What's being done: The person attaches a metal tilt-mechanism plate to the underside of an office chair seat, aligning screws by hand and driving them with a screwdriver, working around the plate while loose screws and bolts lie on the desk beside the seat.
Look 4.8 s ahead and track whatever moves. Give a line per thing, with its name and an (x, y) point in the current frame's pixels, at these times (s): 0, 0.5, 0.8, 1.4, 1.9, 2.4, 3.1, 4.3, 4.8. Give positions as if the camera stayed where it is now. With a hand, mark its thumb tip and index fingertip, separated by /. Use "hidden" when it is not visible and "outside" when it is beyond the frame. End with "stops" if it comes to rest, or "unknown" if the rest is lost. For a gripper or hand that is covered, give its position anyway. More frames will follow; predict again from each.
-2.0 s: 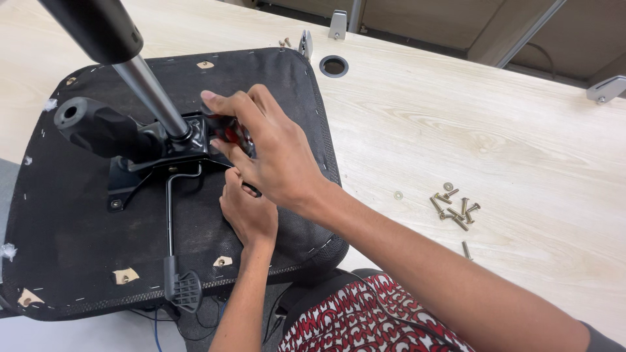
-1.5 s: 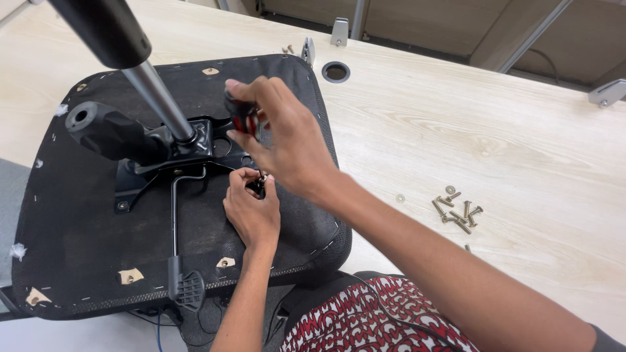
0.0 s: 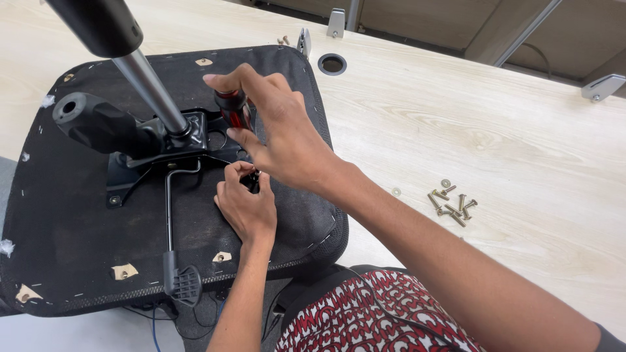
right hand: (229, 138)/(212, 88) (220, 144)/(210, 90) (223, 147)/(206, 87) (228, 141)/(215, 83) (224, 141)/(224, 82) (224, 132)/(226, 80) (212, 129)/(227, 82) (228, 117)/(235, 75) (230, 126)/(229, 74)

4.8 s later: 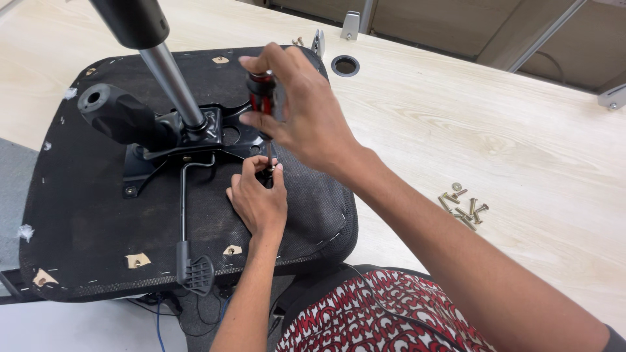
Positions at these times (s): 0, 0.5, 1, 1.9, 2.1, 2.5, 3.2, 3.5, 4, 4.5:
red and black screwdriver: (263, 106) (259, 107) (253, 108) (259, 100) (259, 101) (256, 96) (261, 98) (256, 103) (250, 117) (229, 120)
left hand: (279, 168)/(268, 165) (280, 167)/(267, 164) (278, 166)/(263, 164) (293, 98)/(270, 106) (290, 87)/(274, 100) (270, 74)/(273, 88) (276, 85)/(275, 101) (285, 107)/(273, 109) (273, 175)/(261, 164) (274, 171)/(259, 163)
right hand: (247, 118)/(249, 67) (251, 124)/(248, 70) (248, 125)/(236, 67) (239, 112)/(243, 60) (238, 113)/(242, 64) (235, 112)/(238, 76) (237, 104)/(234, 81) (244, 113)/(236, 87) (241, 134)/(232, 74) (225, 137)/(203, 80)

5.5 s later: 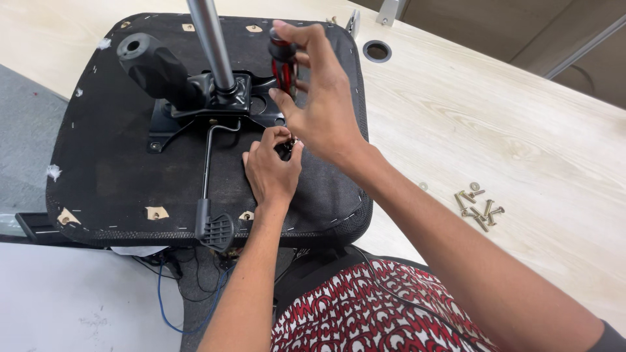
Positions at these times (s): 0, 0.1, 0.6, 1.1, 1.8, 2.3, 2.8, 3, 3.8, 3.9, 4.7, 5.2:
red and black screwdriver: (286, 78) (287, 77) (289, 77) (305, 78) (301, 75) (282, 81) (286, 81) (297, 77) (295, 78) (289, 76) (302, 80) (303, 77)
right hand: (271, 92)/(281, 37) (273, 90)/(282, 33) (272, 88)/(286, 43) (285, 88)/(306, 38) (287, 82)/(295, 27) (271, 93)/(273, 35) (273, 90)/(289, 37) (273, 78)/(303, 31) (275, 78)/(305, 46) (273, 80)/(296, 42) (279, 76)/(310, 40) (282, 84)/(311, 44)

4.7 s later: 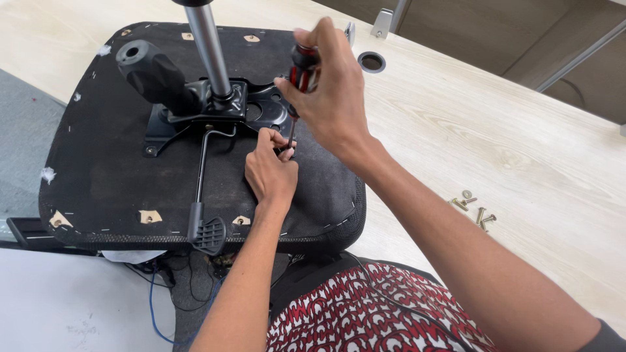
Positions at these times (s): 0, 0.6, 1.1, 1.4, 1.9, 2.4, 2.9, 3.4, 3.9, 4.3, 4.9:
red and black screwdriver: (298, 84) (299, 81) (283, 91) (285, 86) (281, 86) (299, 75) (287, 82) (298, 92) (289, 90) (293, 87) (334, 87)
left hand: (288, 151)/(282, 143) (297, 146)/(282, 149) (294, 152)/(283, 151) (294, 152)/(283, 152) (296, 149)/(282, 147) (307, 131)/(286, 110) (325, 72)/(313, 82) (293, 156)/(276, 144) (296, 154)/(281, 147) (295, 151)/(282, 144) (304, 148)/(284, 145)
right hand: (277, 80)/(306, 46) (279, 88)/(307, 49) (258, 99)/(276, 55) (263, 94)/(283, 47) (261, 93)/(281, 53) (276, 73)/(306, 35) (289, 40)/(302, 50) (282, 59)/(317, 46) (271, 84)/(301, 50) (285, 88)/(302, 40) (320, 75)/(355, 54)

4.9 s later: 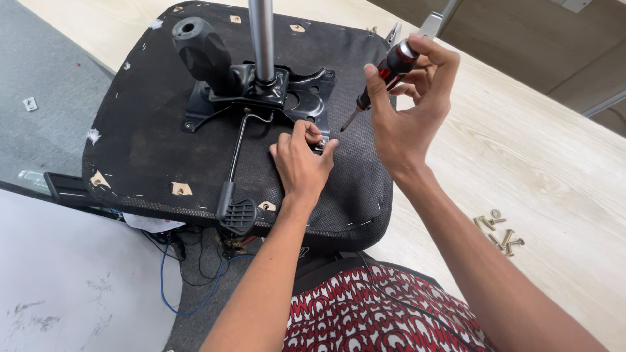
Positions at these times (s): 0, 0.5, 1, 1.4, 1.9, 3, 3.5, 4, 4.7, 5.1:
red and black screwdriver: (380, 82) (368, 92) (374, 87) (356, 91) (352, 96) (322, 92) (332, 83) (338, 78) (348, 76) (340, 75)
left hand: (335, 142)/(317, 136) (329, 142)/(319, 140) (328, 145)/(316, 135) (327, 147)/(310, 133) (328, 149)/(312, 136) (353, 111)/(341, 103) (328, 152)/(316, 134) (326, 148)/(307, 131) (327, 146)/(299, 119) (334, 146)/(318, 142)
right hand: (368, 68)/(408, 50) (357, 77)/(390, 47) (397, 21)/(392, 42) (390, 12)/(378, 55) (386, 14)/(376, 58) (306, 35)/(315, 80) (337, 29)/(326, 29) (334, 86)/(342, 27) (330, 80)/(361, 25) (324, 82)/(350, 24)

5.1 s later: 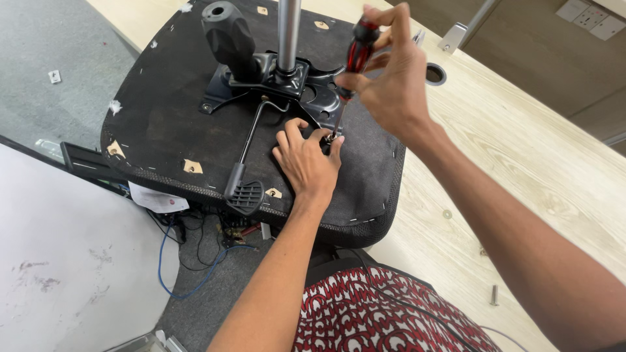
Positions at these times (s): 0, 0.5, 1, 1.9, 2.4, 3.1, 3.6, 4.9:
red and black screwdriver: (353, 68) (369, 75) (357, 72) (358, 69) (358, 69) (354, 64) (342, 66) (353, 68)
right hand: (336, 74)/(367, 18) (348, 77)/(396, 32) (340, 86)/(371, 33) (345, 71)/(377, 19) (347, 77)/(373, 17) (336, 65)/(369, 24) (329, 76)/(355, 36) (340, 75)/(372, 34)

